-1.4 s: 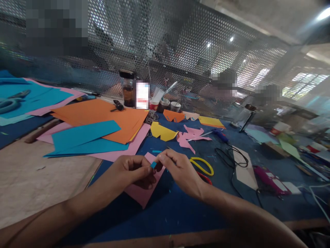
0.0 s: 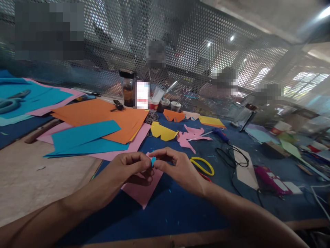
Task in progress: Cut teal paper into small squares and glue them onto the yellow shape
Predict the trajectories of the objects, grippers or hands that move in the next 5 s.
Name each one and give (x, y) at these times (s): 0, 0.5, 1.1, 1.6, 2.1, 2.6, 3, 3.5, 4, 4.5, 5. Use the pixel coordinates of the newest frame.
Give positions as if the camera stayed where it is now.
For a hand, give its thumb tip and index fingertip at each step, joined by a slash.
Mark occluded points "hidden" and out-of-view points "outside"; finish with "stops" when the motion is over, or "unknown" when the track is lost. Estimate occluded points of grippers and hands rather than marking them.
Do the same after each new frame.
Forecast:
left hand: (157, 160)/(150, 170) (156, 161)/(151, 171) (159, 165)/(151, 173) (156, 165)/(149, 172) (154, 162)/(147, 171) (154, 159)/(149, 170) (153, 161)/(149, 169) (153, 161)/(150, 170) (154, 162)/(151, 170) (154, 164)/(153, 172) (154, 166)/(153, 172)
right hand: (154, 162)/(149, 156) (154, 161)/(150, 157) (156, 161)/(156, 162) (156, 161)/(156, 159) (152, 168)/(153, 164) (155, 169)/(153, 168) (153, 169)/(154, 169) (154, 166)/(155, 170) stops

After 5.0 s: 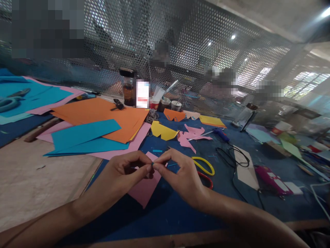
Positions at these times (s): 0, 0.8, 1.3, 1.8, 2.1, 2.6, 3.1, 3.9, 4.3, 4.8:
left hand: (154, 166)/(153, 172) (155, 165)/(153, 172) (155, 167)/(153, 171) (158, 168)/(150, 172) (159, 167)/(151, 171) (159, 174)/(151, 174) (159, 165)/(152, 172) (158, 167)/(150, 173) (159, 167)/(153, 173) (158, 163)/(154, 170)
right hand: (155, 166)/(155, 168) (155, 164)/(155, 166) (155, 164)/(157, 165) (154, 163)/(155, 166) (154, 162)/(157, 165) (153, 168)/(156, 171) (155, 159)/(157, 165) (155, 161)/(156, 167) (155, 162)/(158, 165) (154, 159)/(158, 163)

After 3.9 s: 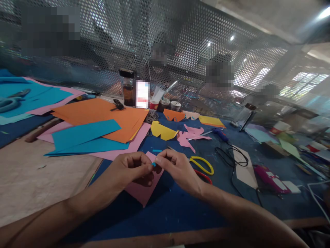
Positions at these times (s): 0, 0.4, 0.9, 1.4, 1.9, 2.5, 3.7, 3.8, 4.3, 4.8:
small teal paper piece: (154, 164) (154, 164) (154, 161) (154, 165) (148, 154) (148, 152) (143, 146) stops
scissors with red and yellow handles: (195, 166) (195, 166) (195, 166) (195, 166) (195, 166) (189, 161) (164, 166) stops
left hand: (157, 166)/(150, 173) (158, 166)/(153, 172) (158, 162)/(154, 169) (159, 163)/(153, 171) (150, 153)/(145, 161) (149, 154)/(145, 160) (144, 147)/(139, 151) (144, 147)/(139, 151) (145, 149)/(140, 155) (146, 149)/(141, 156)
right hand: (155, 160)/(155, 166) (155, 162)/(157, 164) (154, 158)/(157, 162) (155, 162)/(157, 165) (183, 160)/(184, 161) (195, 170)/(199, 166) (160, 191)/(170, 189) (161, 191)/(170, 190) (165, 192)/(169, 190) (164, 191)/(170, 189)

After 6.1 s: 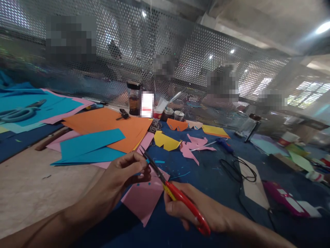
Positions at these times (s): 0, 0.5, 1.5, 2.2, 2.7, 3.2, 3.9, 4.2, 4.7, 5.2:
right hand: (165, 212)/(173, 211) (166, 212)/(172, 208) (168, 212)/(171, 207) (168, 213)/(173, 208) (170, 212)/(173, 209) (170, 214)/(174, 209) (172, 214)/(174, 209) stops

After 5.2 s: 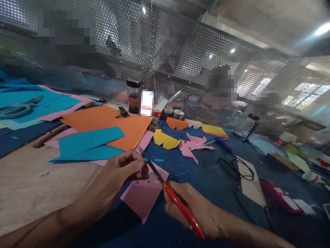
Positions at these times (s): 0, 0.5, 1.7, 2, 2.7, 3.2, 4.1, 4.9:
scissors with red and yellow handles: (166, 185) (166, 185) (187, 176) (170, 186) (166, 187) stops
right hand: (173, 212)/(173, 208) (169, 207)/(173, 208) (182, 187)/(191, 193) (167, 195)/(174, 206) (163, 196)/(172, 209) (163, 197)/(172, 208) (160, 199)/(171, 209) (158, 201)/(172, 209)

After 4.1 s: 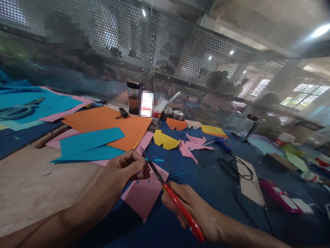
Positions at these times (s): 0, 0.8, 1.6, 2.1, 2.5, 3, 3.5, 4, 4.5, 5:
small teal paper piece: (147, 160) (147, 160) (152, 164) (157, 175) (158, 173) (156, 173) (156, 177) (156, 172) (156, 176) (156, 172)
scissors with red and yellow handles: (166, 186) (167, 187) (190, 176) (200, 180) stops
left hand: (148, 159)/(142, 169) (149, 160)/(142, 169) (154, 163)/(150, 172) (160, 178)/(154, 183) (160, 175)/(157, 179) (160, 176)/(153, 179) (161, 183)/(155, 182) (162, 174)/(156, 178) (161, 181)/(154, 181) (162, 175)/(155, 180)
right hand: (160, 197)/(171, 208) (158, 200)/(172, 208) (198, 184)/(198, 179) (159, 175)/(157, 177) (160, 170)/(162, 173) (158, 169)/(159, 174) (156, 175)/(157, 175) (156, 169)/(158, 172) (156, 174)/(158, 176) (156, 169)/(159, 172)

